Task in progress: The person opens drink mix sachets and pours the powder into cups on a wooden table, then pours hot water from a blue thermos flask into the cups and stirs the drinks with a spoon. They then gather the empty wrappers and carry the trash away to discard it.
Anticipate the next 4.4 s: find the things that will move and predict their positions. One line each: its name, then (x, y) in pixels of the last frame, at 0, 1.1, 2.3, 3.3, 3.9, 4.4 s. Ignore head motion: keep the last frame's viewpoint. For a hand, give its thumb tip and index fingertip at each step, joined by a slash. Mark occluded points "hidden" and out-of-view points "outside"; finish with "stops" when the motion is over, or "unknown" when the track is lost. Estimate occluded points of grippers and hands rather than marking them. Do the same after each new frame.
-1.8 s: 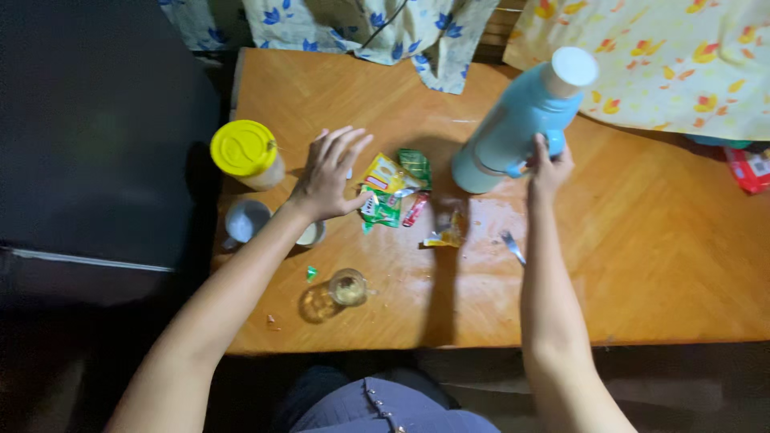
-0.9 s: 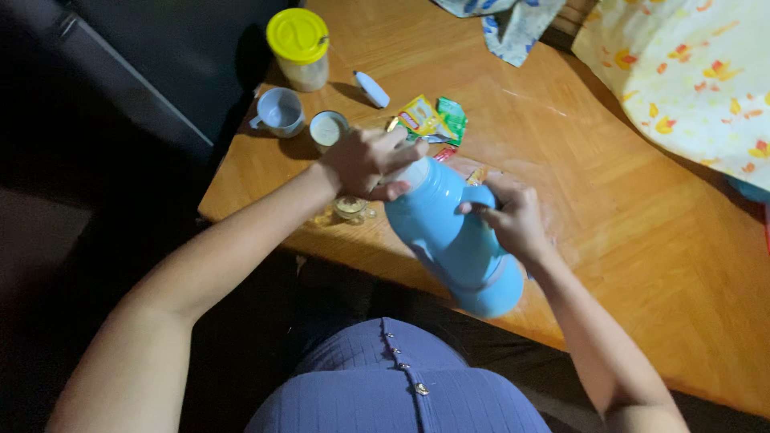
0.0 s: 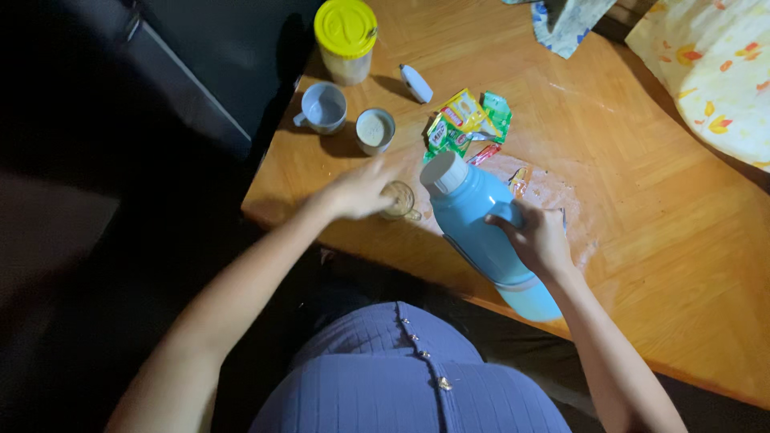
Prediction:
blue thermos flask: (491, 235) (478, 239) (503, 255) (502, 247) stops
white thermos cap: (443, 173) (410, 182) (340, 173) (333, 175) (330, 175) (334, 170)
left hand: (395, 203)/(407, 158) (417, 202)/(429, 158) (348, 167)/(336, 173) (339, 170)/(331, 178) (337, 170)/(329, 178) (339, 168)/(331, 170)
right hand: (487, 217)/(503, 215) (458, 225)/(477, 215) (455, 230)/(475, 223) (447, 226)/(465, 218) stops

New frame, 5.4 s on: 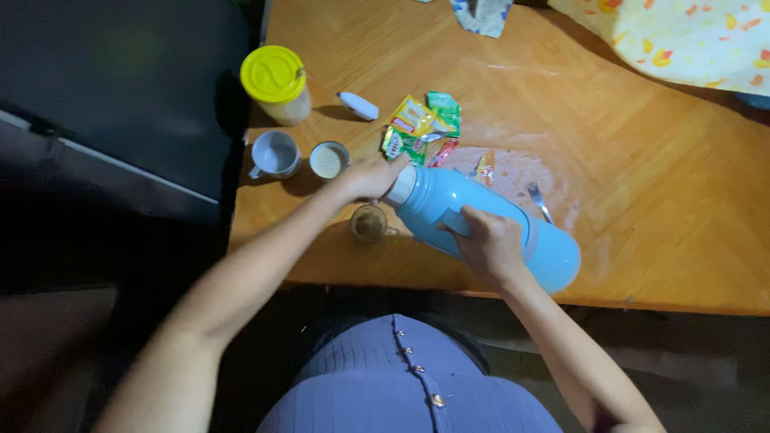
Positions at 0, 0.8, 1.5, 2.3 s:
blue thermos flask: (484, 225) (552, 87) (540, 79) (540, 51)
white thermos cap: (401, 184) (615, 18) (602, 4) outside
left hand: (402, 160)/(383, 184) (613, 46)/outside (602, 31)/outside (452, 58)/outside
right hand: (441, 226)/(464, 228) (568, 79)/(568, 85) (555, 82)/(554, 82) (478, 115)/(491, 99)

